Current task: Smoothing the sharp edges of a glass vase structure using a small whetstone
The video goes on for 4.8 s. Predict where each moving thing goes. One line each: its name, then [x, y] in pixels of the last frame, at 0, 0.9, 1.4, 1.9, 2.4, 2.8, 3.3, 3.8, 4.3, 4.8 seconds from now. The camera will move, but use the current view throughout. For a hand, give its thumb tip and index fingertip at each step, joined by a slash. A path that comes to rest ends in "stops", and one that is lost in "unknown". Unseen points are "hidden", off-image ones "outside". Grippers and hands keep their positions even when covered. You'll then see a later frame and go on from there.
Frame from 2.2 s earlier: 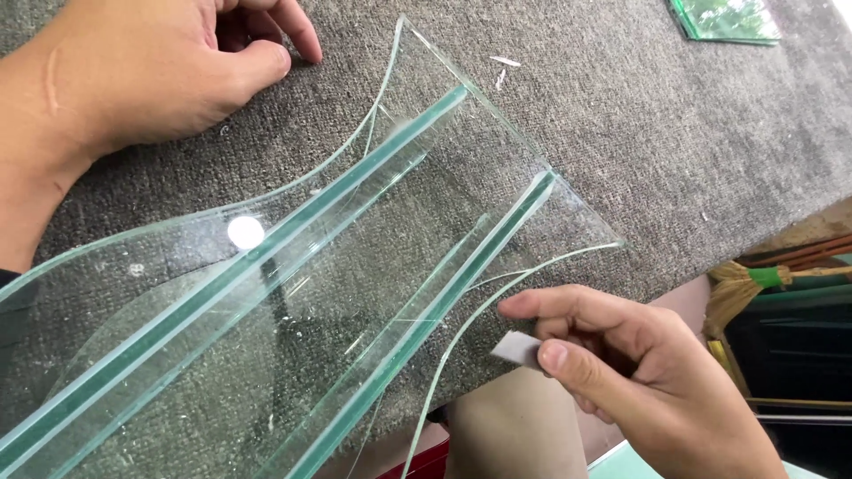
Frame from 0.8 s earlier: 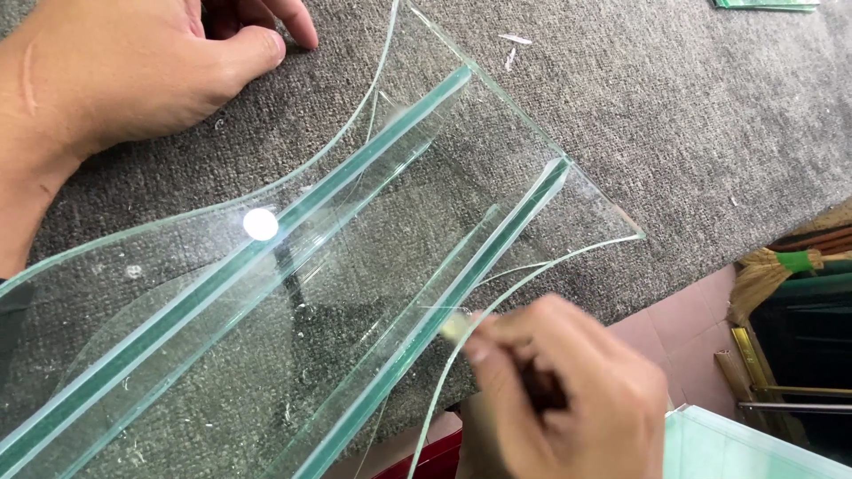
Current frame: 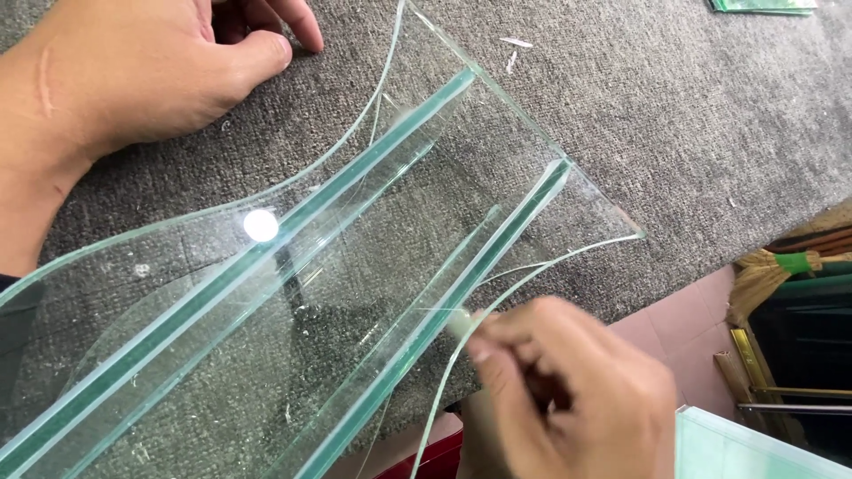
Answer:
small flat grey blade-like whetstone: [462, 326] [455, 334] [440, 340] [457, 318] [458, 332] [464, 323] [456, 329] [445, 340] [438, 346] [451, 333]
right hand: [472, 332]/[484, 360] [473, 338]/[482, 372] [468, 349]/[469, 379] [472, 348]/[474, 376] [477, 349]/[485, 384] [482, 351]/[477, 378] [470, 348]/[476, 380] [466, 349]/[474, 379] [468, 356]/[466, 390] [472, 350]/[481, 378]

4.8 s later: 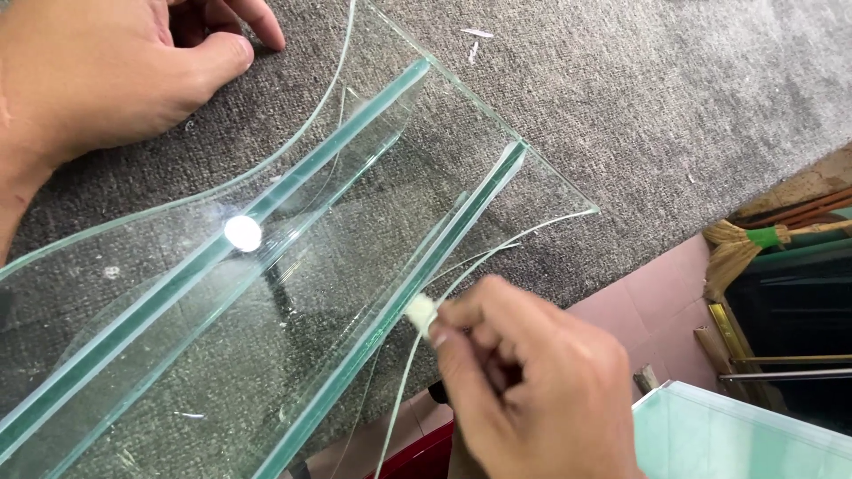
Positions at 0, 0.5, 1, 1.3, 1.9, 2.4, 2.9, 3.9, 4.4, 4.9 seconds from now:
small flat grey blade-like whetstone: [422, 314] [425, 312] [422, 324] [417, 334] [417, 337] [417, 332] [439, 293] [451, 278] [452, 277] [461, 273]
right hand: [443, 329]/[452, 355] [430, 335]/[444, 369] [435, 344]/[447, 373] [438, 342]/[449, 371] [440, 344]/[452, 371] [437, 339]/[453, 364] [449, 310]/[462, 347] [471, 288]/[480, 312] [467, 286]/[475, 307] [478, 285]/[484, 306]

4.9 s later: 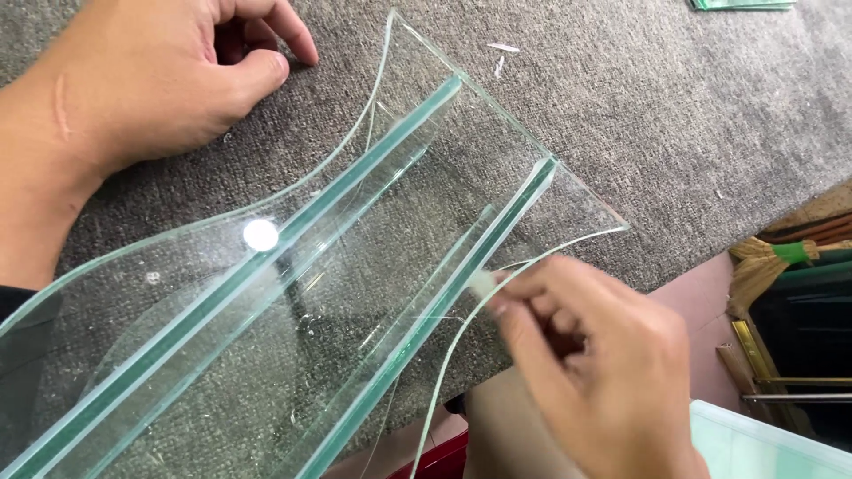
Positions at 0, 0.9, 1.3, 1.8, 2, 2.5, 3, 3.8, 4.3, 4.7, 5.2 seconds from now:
small flat grey blade-like whetstone: [485, 286] [477, 289] [467, 303] [479, 287] [483, 282] [498, 266] [518, 239] [571, 187] [586, 193] [598, 198] [613, 204]
right hand: [502, 299]/[508, 320] [493, 304]/[497, 323] [479, 312]/[489, 334] [492, 304]/[497, 323] [494, 295]/[500, 311] [505, 279]/[511, 292] [528, 254]/[526, 260] [545, 219]/[566, 176] [524, 205]/[521, 192] [585, 195]/[569, 211] [475, 331]/[529, 220]

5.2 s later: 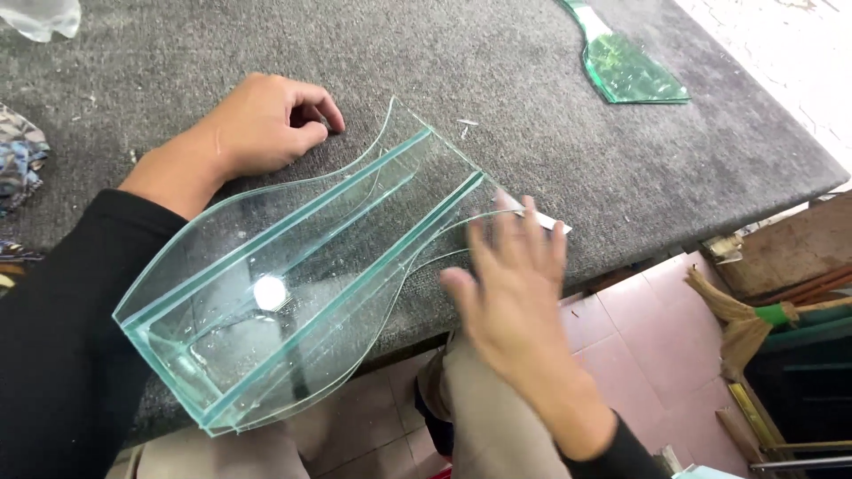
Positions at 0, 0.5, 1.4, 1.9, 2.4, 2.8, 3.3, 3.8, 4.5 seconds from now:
small flat grey blade-like whetstone: [535, 216] [535, 216] [535, 216] [535, 216] [535, 216] [521, 209] [513, 209] [479, 238] [418, 289]
right hand: [435, 280]/[466, 208] [428, 277]/[445, 230] [357, 445]/[327, 397] [369, 338]/[366, 304] [481, 311]/[471, 322] [525, 208]/[531, 202] [530, 234]/[533, 222] unknown

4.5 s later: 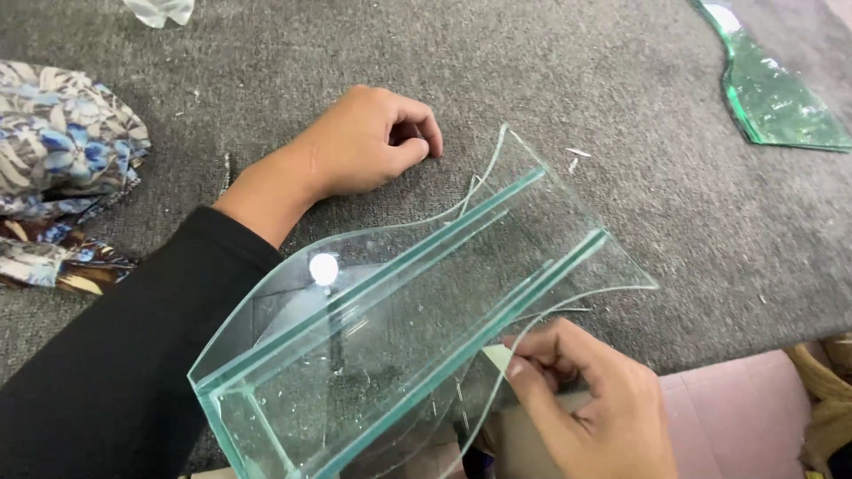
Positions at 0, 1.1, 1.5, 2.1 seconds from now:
small flat grey blade-like whetstone: [501, 358] [465, 379] [461, 382] [458, 382]
right hand: [513, 365]/[515, 375] [494, 376]/[480, 385] [495, 373]/[481, 374] [493, 359]/[483, 374]

